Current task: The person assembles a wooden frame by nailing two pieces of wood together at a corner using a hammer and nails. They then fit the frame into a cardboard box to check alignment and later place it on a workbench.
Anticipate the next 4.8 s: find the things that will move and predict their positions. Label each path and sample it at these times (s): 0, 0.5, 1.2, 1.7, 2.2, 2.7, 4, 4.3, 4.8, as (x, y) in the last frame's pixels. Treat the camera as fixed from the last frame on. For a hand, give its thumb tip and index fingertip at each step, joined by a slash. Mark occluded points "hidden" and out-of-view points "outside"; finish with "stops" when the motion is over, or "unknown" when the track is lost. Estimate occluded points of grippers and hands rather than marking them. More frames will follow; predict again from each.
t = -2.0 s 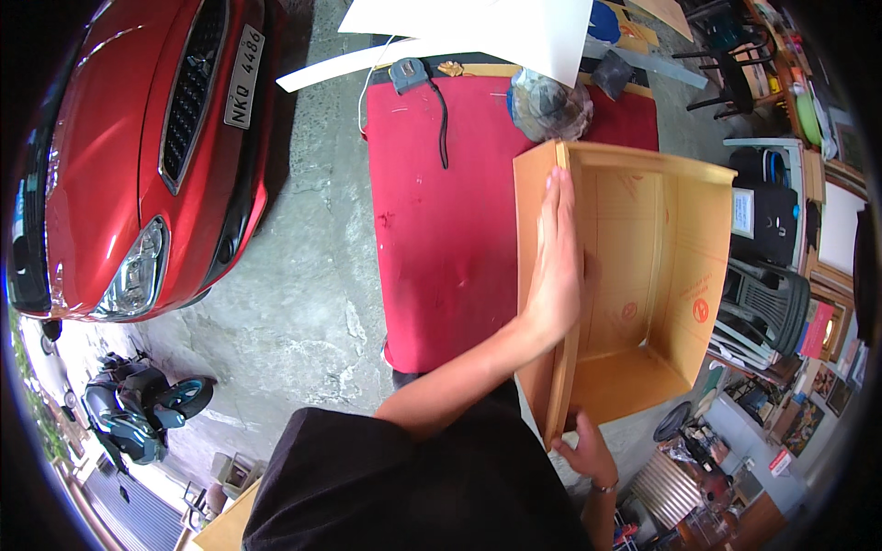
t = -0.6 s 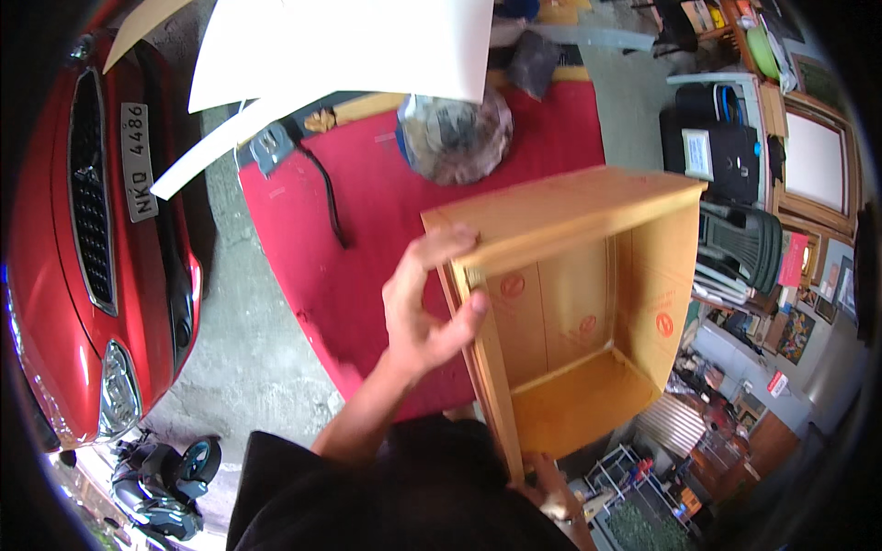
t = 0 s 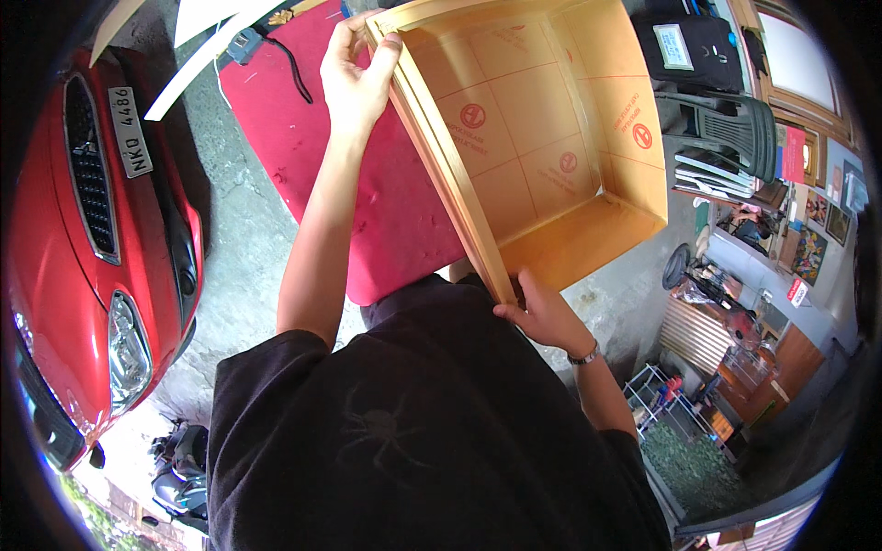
L-shaped wooden frame piece: (383, 25) (381, 22) (381, 24) (375, 21) (389, 30) (379, 27) (395, 25) (420, 15) (207, 239)
left hand: (392, 37)/(380, 19) (392, 28)/(381, 12) (395, 27)/(381, 8) (380, 31)/(350, 13) (466, 220)/(423, 189) (469, 202)/(412, 171) (442, 219)/(407, 202) (441, 216)/(406, 204) (411, 337)/(373, 341)
right hand: (494, 308)/(511, 284) (493, 296)/(504, 267) (493, 290)/(505, 263) (485, 290)/(499, 260) (550, 184)/(553, 170) outside outside outside (589, 50)/(537, 33)

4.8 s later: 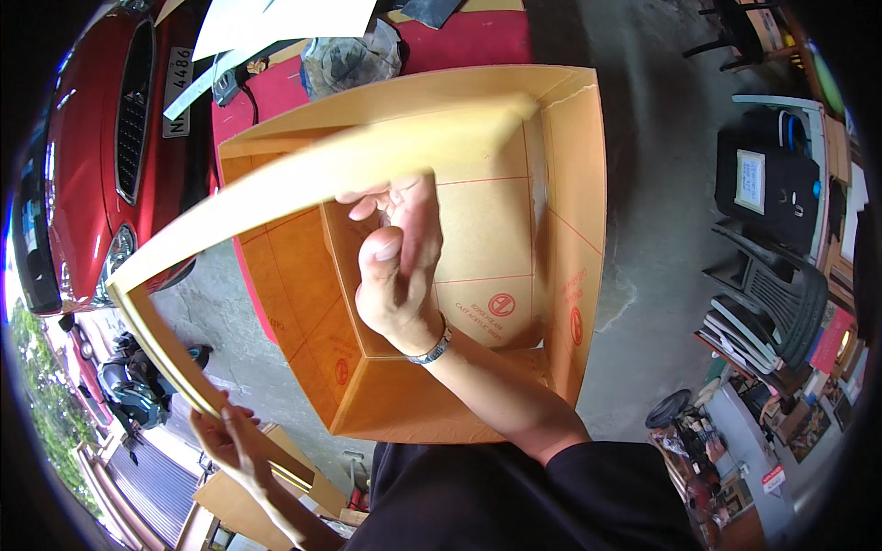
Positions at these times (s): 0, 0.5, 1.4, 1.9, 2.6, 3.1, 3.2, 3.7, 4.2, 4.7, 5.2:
L-shaped wooden frame piece: (121, 285) (55, 290) (133, 326) (139, 336) (155, 369) (182, 415) (187, 428) (270, 495) (283, 503) (244, 493) (265, 512)
left hand: (223, 405)/(206, 391) (196, 411)/(203, 403) (212, 400)/(212, 395) (218, 404)/(216, 397) (237, 425)/(236, 419) (271, 466)/(255, 464) (277, 477)/(259, 473) (327, 525)/(329, 521) (313, 540)/(321, 527) (267, 520)/(278, 515) (256, 523)/(265, 519)
right hand: (364, 240)/(364, 177) (459, 118)/(468, 105) (506, 72)/(571, 62) (522, 108)/(529, 102) (363, 193)/(378, 185) (206, 465)/(146, 443) (230, 458)/(174, 436) (287, 476)/(279, 467) (268, 476)/(260, 473) (237, 477)/(230, 474) (246, 492)/(241, 492)

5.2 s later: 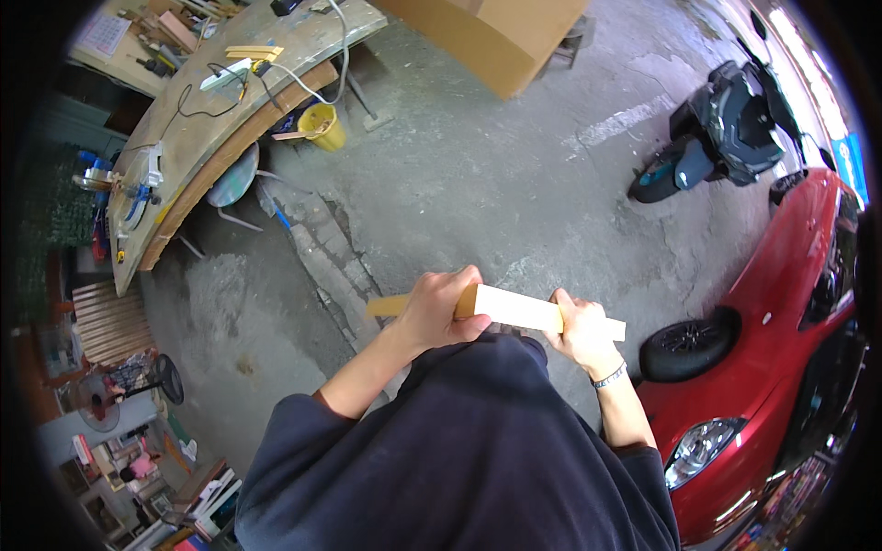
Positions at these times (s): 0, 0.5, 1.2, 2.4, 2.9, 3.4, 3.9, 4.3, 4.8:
L-shaped wooden frame piece: (478, 300) (489, 167) (480, 56) (408, 1) outside (426, 4) outside outside outside
left hand: (498, 319)/(471, 293) (501, 142)/(478, 146) (444, 7)/(450, 18) (335, 3)/(356, 6) (365, 5)/(382, 5) (368, 20)/(378, 20) (350, 17)/(362, 16) (350, 16)/(359, 14) outside
right hand: (543, 317)/(556, 305) (552, 212)/(556, 191) (546, 55)/(541, 43) unknown

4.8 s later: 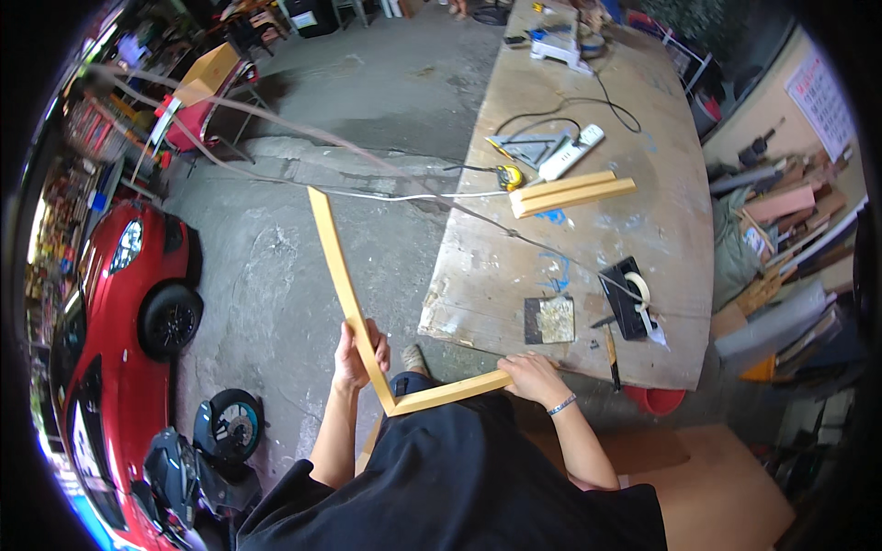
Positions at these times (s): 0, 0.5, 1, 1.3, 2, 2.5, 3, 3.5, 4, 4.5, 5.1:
L-shaped wooden frame piece: (393, 408) (259, 404) (190, 296) (173, 272) (202, 185) (198, 126) (170, 58) (170, 52) (191, 55) stops
left hand: (339, 321)/(373, 339) (200, 361)/(227, 361) (190, 297)/(200, 301) (166, 243)/(189, 250) (185, 158)/(186, 164) (192, 117)/(187, 117) (174, 49)/(169, 47) (190, 45)/(193, 40) (175, 80)/(177, 71) (181, 82)/(182, 75) (182, 86)/(182, 80)
right hand: (507, 383)/(508, 372) (351, 325)/(348, 314) (274, 276)/(284, 272) (234, 268)/(224, 241) (233, 164)/(231, 161) (219, 104)/(219, 102) (190, 78)/(192, 73) (199, 43)/(199, 36) (212, 52)/(214, 47) stops

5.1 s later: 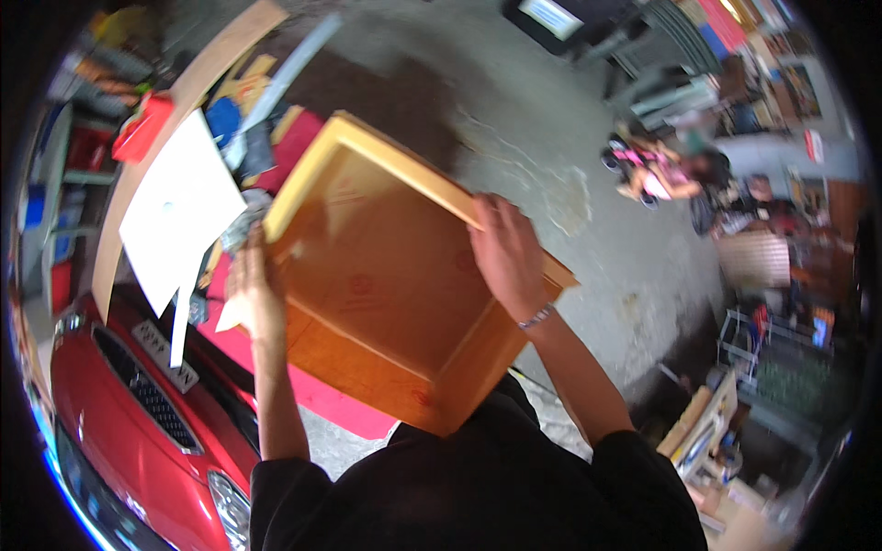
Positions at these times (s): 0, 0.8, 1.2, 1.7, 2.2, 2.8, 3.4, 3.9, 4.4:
left hand: (266, 258)/(258, 223) (249, 250)/(240, 223) (241, 251)/(230, 227) (243, 251)/(232, 227) (251, 260)/(235, 234) (285, 243)/(268, 217) (290, 234)/(272, 213) stops
right hand: (480, 223)/(484, 196) (471, 228)/(481, 205) (462, 229)/(476, 203) (466, 228)/(480, 207) (479, 220)/(482, 203) (497, 208)/(506, 185) (504, 203)/(516, 178) stops

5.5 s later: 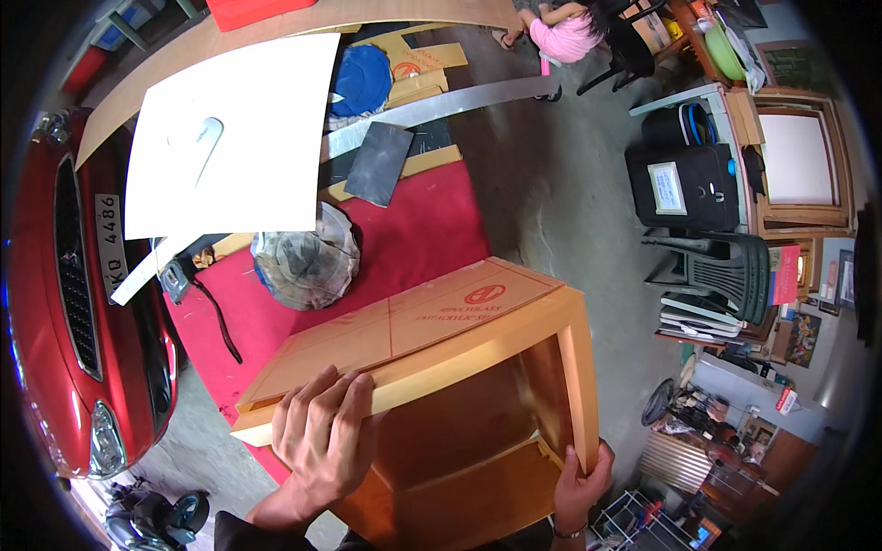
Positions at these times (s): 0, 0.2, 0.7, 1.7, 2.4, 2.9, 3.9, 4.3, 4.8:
L-shaped wooden frame piece: (571, 304) (575, 303) (577, 287) (570, 293) (569, 293) (568, 280) (544, 271) (573, 280) (653, 481)
left hand: (376, 402)/(363, 379) (375, 399)/(363, 373) (390, 380)/(379, 362) (398, 361)/(386, 360) (401, 359)/(390, 345) (392, 369)/(380, 336) (347, 350)/(347, 325) (335, 380)/(322, 364) outside
right hand: (572, 451)/(592, 441) (573, 449)/(594, 439) (590, 428)/(611, 415) (592, 415)/(616, 400) (587, 416)/(614, 400) (575, 421)/(598, 407) (562, 434)/(587, 416) (574, 451)/(601, 438) outside

